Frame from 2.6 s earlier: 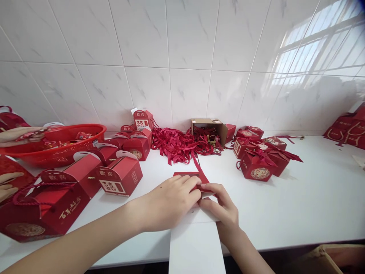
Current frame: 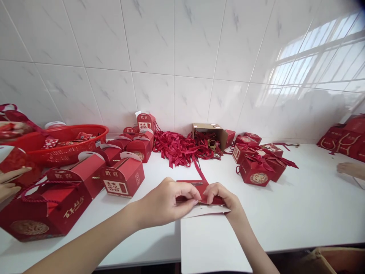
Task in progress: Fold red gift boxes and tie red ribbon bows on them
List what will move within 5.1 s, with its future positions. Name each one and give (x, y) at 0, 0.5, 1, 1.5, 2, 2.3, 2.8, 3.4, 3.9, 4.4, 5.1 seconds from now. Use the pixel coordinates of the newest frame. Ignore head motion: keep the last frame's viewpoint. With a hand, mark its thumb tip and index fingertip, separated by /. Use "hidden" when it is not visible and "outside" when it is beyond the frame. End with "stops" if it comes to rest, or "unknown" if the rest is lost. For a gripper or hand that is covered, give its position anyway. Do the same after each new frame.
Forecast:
red gift box with white printed flap: (202, 205) (203, 208) (201, 205) (200, 206) (200, 207) (200, 207) (203, 204) (210, 205) (205, 207) (202, 196) (201, 189)
left hand: (195, 201)/(202, 205) (195, 204)/(197, 212) (194, 200)/(194, 212) (191, 198)/(192, 212) (187, 202)/(200, 204) (188, 200)/(200, 202) (192, 191)/(193, 202) (198, 196)/(200, 208) (194, 225)/(204, 217) (197, 204)/(202, 195) (199, 193)/(203, 179)
right hand: (203, 209)/(210, 208) (204, 206)/(202, 206) (207, 204)/(202, 206) (207, 205)/(201, 210) (208, 203)/(200, 208) (207, 203)/(199, 206) (211, 199)/(203, 198) (219, 200)/(211, 194) (215, 208)/(208, 205) (205, 214)/(223, 194) (204, 211)/(223, 188)

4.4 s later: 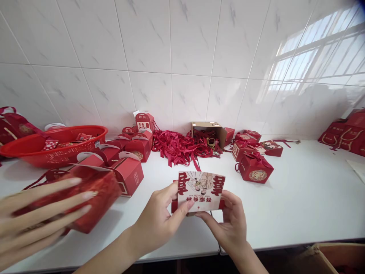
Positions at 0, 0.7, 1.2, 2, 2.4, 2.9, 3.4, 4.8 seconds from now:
red gift box with white printed flap: (198, 194) (197, 187) (195, 188) (194, 191) (193, 193) (194, 194) (201, 204) (200, 210)
left hand: (193, 202)/(198, 192) (194, 191)/(199, 177) (195, 189)/(196, 176) (195, 192)/(195, 184) (198, 201)/(203, 185) (195, 194)/(185, 169) (197, 207)/(187, 188) (193, 213)/(202, 210)
right hand: (201, 211)/(219, 192) (201, 209)/(219, 185) (199, 204)/(207, 189) (198, 206)/(200, 197) (197, 210)/(203, 196) (198, 205)/(206, 195) (205, 200)/(215, 203) (200, 226)/(210, 238)

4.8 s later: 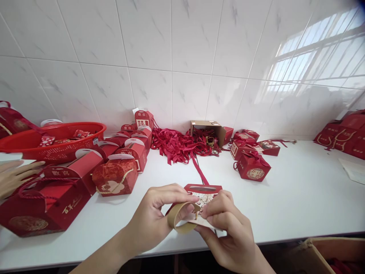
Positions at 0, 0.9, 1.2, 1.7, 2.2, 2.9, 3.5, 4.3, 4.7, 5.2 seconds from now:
red gift box with white printed flap: (201, 205) (197, 205) (197, 205) (199, 203) (204, 204) (204, 203) (202, 204) (198, 198) stops
gold ribbon loop: (181, 217) (183, 228) (183, 213) (198, 213) (197, 215) (197, 205) (198, 215) (197, 221) (195, 209) (199, 174)
left hand: (194, 208)/(203, 206) (189, 217)/(205, 220) (195, 208)/(197, 212) (200, 203)/(202, 215) (199, 212)/(204, 211) (203, 203)/(204, 206) (200, 213)/(205, 215) (195, 216)/(208, 218) (193, 209)/(203, 210) (196, 178)/(193, 175)
right hand: (201, 221)/(211, 232) (197, 221)/(207, 229) (195, 219)/(207, 226) (197, 215)/(210, 221) (205, 213)/(217, 215) (204, 215)/(201, 210) (204, 216)/(208, 211) (202, 217)/(198, 200) (201, 211)/(197, 207) (200, 186)/(201, 180)

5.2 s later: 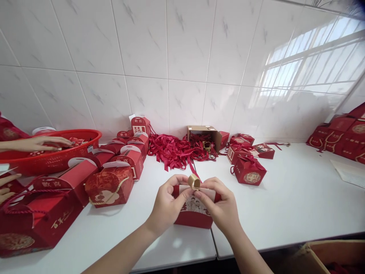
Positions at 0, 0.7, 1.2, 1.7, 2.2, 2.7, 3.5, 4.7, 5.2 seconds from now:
red gift box with white printed flap: (195, 206) (237, 168) (225, 151) (206, 156) (208, 154) (237, 158) (248, 152) stops
gold ribbon loop: (194, 182) (243, 147) (220, 132) (217, 139) (215, 145) (214, 150) (257, 136) stops
long red ribbon: (192, 167) (192, 167) (190, 181) (181, 177) (181, 169) (180, 170) (182, 169) (220, 141) (227, 155)
left hand: (193, 186)/(190, 182) (199, 190)/(200, 176) (199, 193)/(198, 186) (189, 175)/(189, 185) (187, 172)/(185, 184) (188, 174)/(185, 186) (188, 174)/(187, 183) (193, 173)/(189, 181) (128, 153)/(127, 154)
right hand: (198, 193)/(198, 187) (239, 167)/(245, 166) (220, 159)/(233, 150) (192, 182)/(186, 178) (206, 165)/(206, 156) (244, 162)/(247, 160) (224, 160)/(224, 162) unknown

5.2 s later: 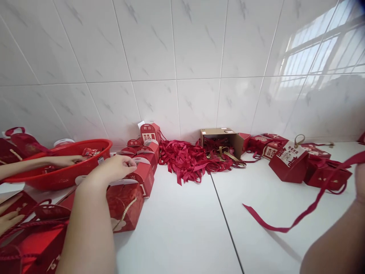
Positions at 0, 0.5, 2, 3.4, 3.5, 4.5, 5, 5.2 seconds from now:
long red ribbon: (278, 183) (304, 225) (233, 216) (233, 217) (232, 217) (213, 215) (204, 198) (200, 193)
small red gift box with rounded tabs: (142, 177) (149, 175) (189, 200) (189, 201) (189, 200) (183, 198) stops
left hand: (134, 169)/(134, 170) (146, 178)/(142, 181) (191, 189)/(198, 184) (194, 187)/(190, 195) (195, 186)/(191, 194) (187, 159)/(193, 166) (185, 173)/(174, 164) (186, 186)/(177, 176)

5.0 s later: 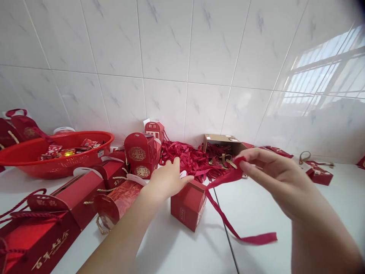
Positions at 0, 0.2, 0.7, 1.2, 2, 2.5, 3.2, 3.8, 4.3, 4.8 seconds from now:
long red ribbon: (217, 205) (213, 200) (220, 213) (220, 210) (222, 212) (224, 220) (212, 194) (221, 189) (212, 200) (211, 208)
small red gift box with rounded tabs: (189, 204) (189, 204) (197, 208) (196, 206) (200, 213) (201, 211) (203, 211) (206, 209) (207, 214) (208, 225)
left hand: (192, 176)/(180, 166) (190, 190)/(181, 179) (196, 202)/(193, 170) (187, 183)/(182, 182) (191, 187)/(185, 191) (163, 153)/(163, 155) (197, 186)/(189, 184) (190, 179)/(181, 173) (187, 202)/(179, 191) (182, 211)/(174, 206)
right hand: (240, 165)/(238, 163) (264, 175)/(259, 171) (197, 179)/(202, 181) (192, 179)/(202, 188) (193, 184)/(201, 193) (208, 169)/(209, 170) (216, 197)/(222, 198) (234, 188)/(235, 193) (230, 203)/(245, 211) (235, 216)/(241, 223)

